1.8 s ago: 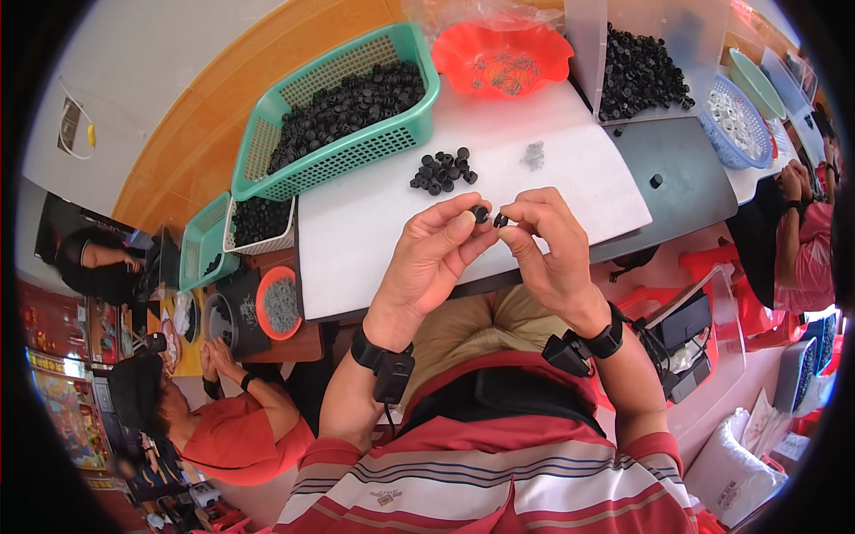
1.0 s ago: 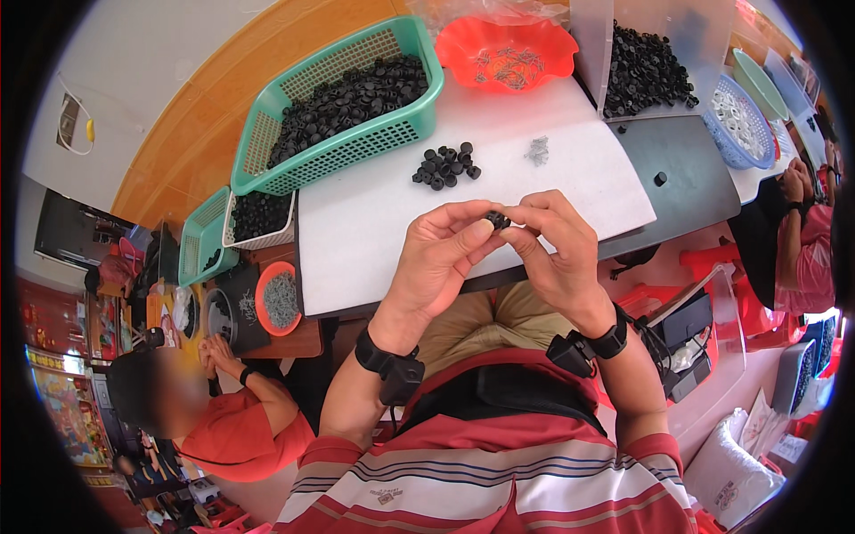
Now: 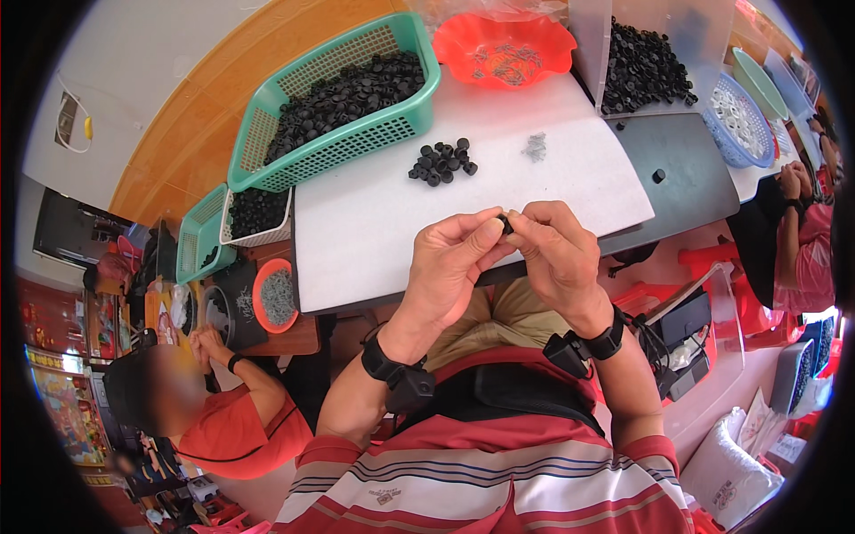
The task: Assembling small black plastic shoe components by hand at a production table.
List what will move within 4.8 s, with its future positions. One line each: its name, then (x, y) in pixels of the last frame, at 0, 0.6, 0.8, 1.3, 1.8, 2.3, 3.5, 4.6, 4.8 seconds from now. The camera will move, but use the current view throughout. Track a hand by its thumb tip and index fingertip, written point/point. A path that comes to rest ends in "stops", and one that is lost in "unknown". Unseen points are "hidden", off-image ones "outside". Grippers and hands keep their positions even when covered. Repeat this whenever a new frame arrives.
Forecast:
black plastic cap: (502, 224) (516, 235) (516, 234) (502, 230) (489, 226) (475, 222) hidden hidden hidden
black plastic cap: (470, 168) (470, 168) (470, 168) (470, 168) (470, 168) (470, 168) (470, 168) (475, 202) (473, 210)
left hand: (489, 226)/(502, 214) (506, 239)/(515, 224) (506, 240)/(513, 226) (499, 247)/(500, 229) (488, 251)/(491, 232) (459, 235)/(463, 210) (453, 232)/(457, 216) (456, 217)/(462, 199) (460, 218)/(468, 202)
right hand: (517, 235)/(513, 214) (520, 243)/(521, 228) (519, 245)/(521, 227) (502, 261)/(499, 238) (490, 264)/(488, 239) (471, 238)/(466, 213) (465, 146)/(463, 130) (482, 219)/(466, 178) (479, 227)/(461, 190)

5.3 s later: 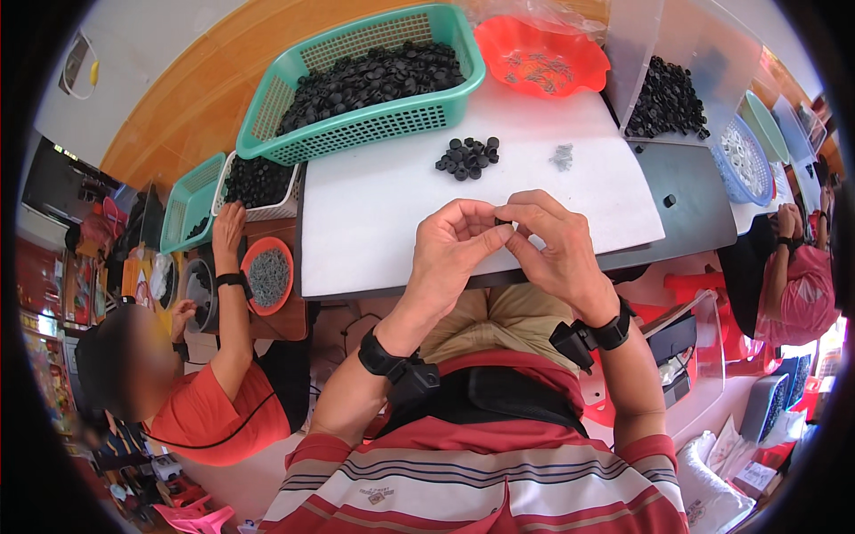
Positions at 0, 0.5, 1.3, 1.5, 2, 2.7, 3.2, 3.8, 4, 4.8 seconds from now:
black plastic insert: hidden (516, 227) (525, 201) (520, 188) stops
left hand: (502, 229)/(499, 211) (502, 225)/(506, 217) (485, 212)/(488, 207) (485, 212)/(487, 205) (497, 227)/(490, 208) (502, 231)/(498, 215) stops
right hand: (512, 236)/(500, 213) (511, 239)/(516, 221) (516, 218)/(527, 201) (521, 199)/(526, 185) (556, 178)/(554, 165) (576, 170)/(573, 161) (579, 170)/(578, 159) (584, 174)/(586, 163) stops

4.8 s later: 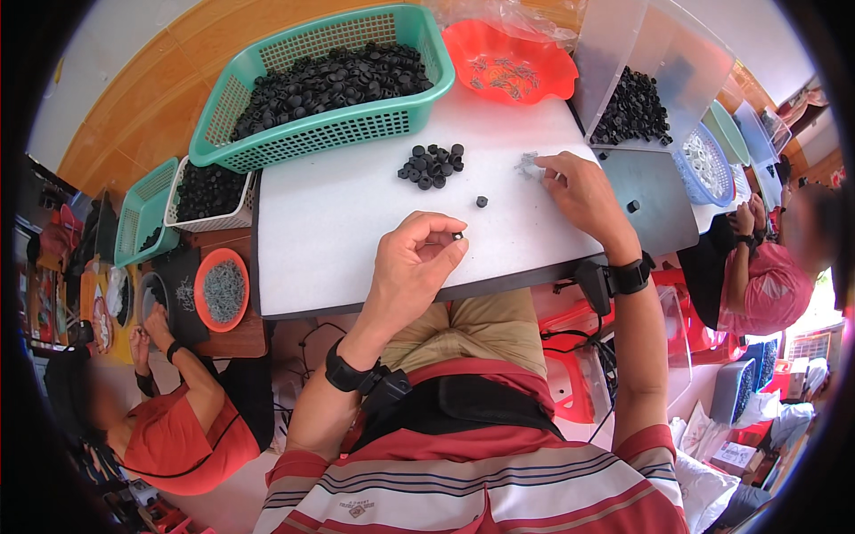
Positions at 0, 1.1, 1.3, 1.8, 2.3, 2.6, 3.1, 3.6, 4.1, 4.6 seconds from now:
small metal spring: hidden hidden hidden hidden hidden (509, 204) (505, 208) (509, 214) (515, 216) (521, 223)
left hand: (462, 246)/(463, 233) (464, 246)/(463, 232) (467, 245)/(466, 230) (464, 236)/(461, 227) (469, 222)/(464, 202) (500, 214)/(495, 185) (502, 218)/(498, 209) (505, 220)/(503, 215) (511, 222)/(509, 215) (518, 230)/(515, 226)
right hand: (553, 180)/(545, 168) (537, 188)/(527, 180) (532, 190)/(523, 184) (529, 186)/(531, 182) (539, 190)/(541, 187) (529, 203)/(529, 203) (514, 209)/(512, 220) (517, 215)/(513, 223) (525, 218)/(523, 222) (531, 223)/(525, 231)

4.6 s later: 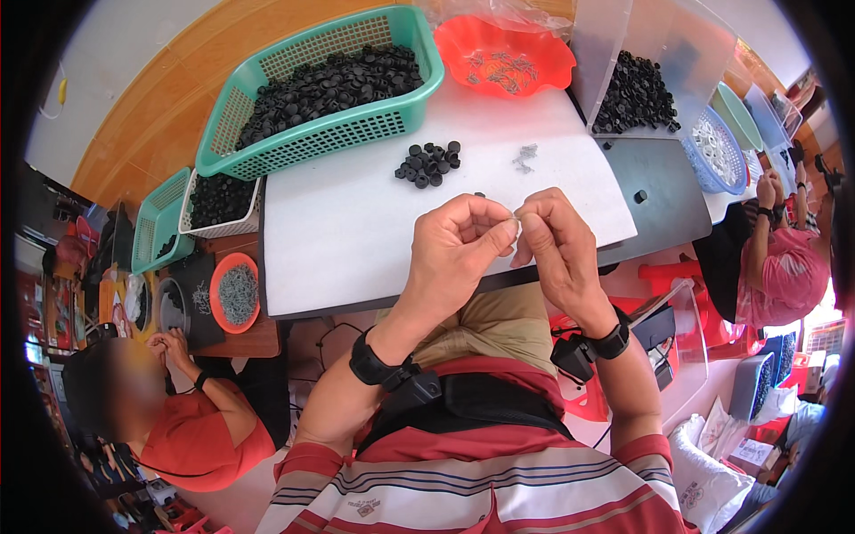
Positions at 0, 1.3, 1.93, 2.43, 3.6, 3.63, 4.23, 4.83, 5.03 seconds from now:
small metal spring: (516, 218) (525, 224) (525, 228) (527, 229) (531, 246) (531, 246) (533, 256) (532, 260) (533, 263)
left hand: (512, 225)/(510, 222) (526, 237)/(527, 227) (523, 236)/(519, 234) (522, 238)/(522, 233) (527, 255)/(529, 244) (525, 255)/(528, 245) (528, 263)/(529, 252) (525, 267)/(527, 256) (529, 272)/(531, 260)
right hand: (526, 217)/(522, 225) (534, 225)/(529, 228) (555, 192)/(561, 191) (560, 216)/(556, 210) (538, 246)/(533, 254) (538, 246)/(533, 255) (540, 246)/(536, 260) (538, 261)/(538, 261) (538, 263)/(536, 262)

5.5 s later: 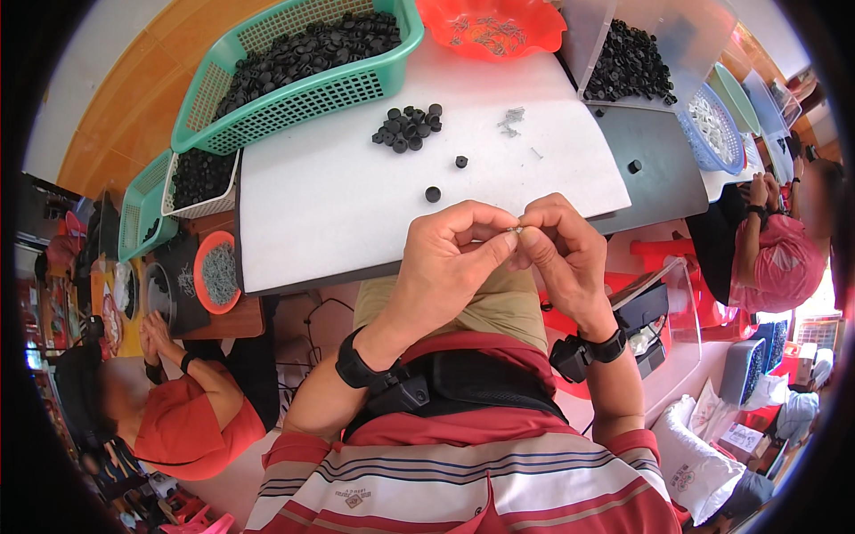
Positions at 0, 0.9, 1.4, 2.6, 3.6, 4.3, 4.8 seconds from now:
left hand: (510, 238)/(515, 227) (504, 235)/(514, 216) (515, 248)/(515, 231) (488, 237)/(490, 226) (498, 253)/(499, 241) (486, 260)/(486, 247) (478, 253)/(478, 241)
right hand: (525, 233)/(519, 230) (518, 235)/(515, 232) (524, 234)/(521, 241) (594, 195)/(594, 175) unknown

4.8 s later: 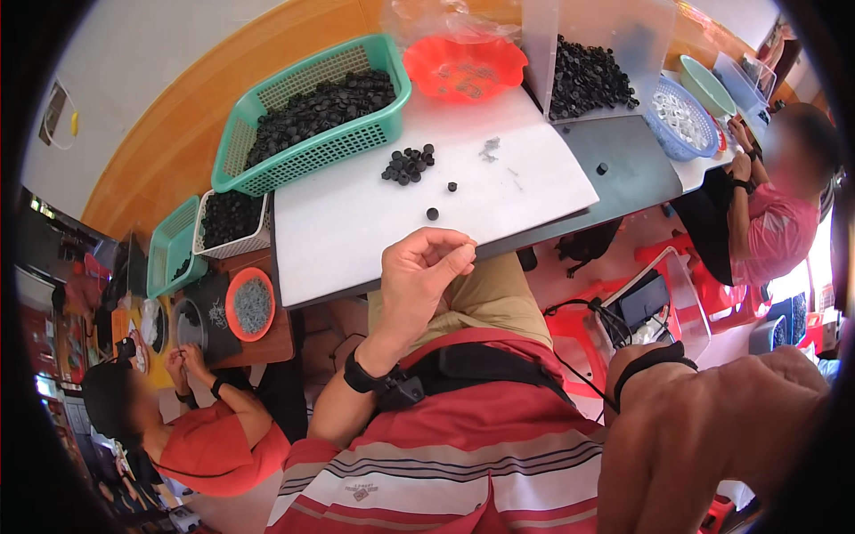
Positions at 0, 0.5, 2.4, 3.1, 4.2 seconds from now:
black plastic insert: (452, 187) (452, 187) (475, 207) hidden (491, 251)
left hand: (470, 249)/(469, 241) (450, 236)/(455, 228) (472, 216)/(470, 199) unknown
right hand: (688, 473)/(675, 451) (490, 271)/(486, 246) (507, 227)/(508, 216) (506, 238)/(508, 229) (502, 256)/(499, 249)

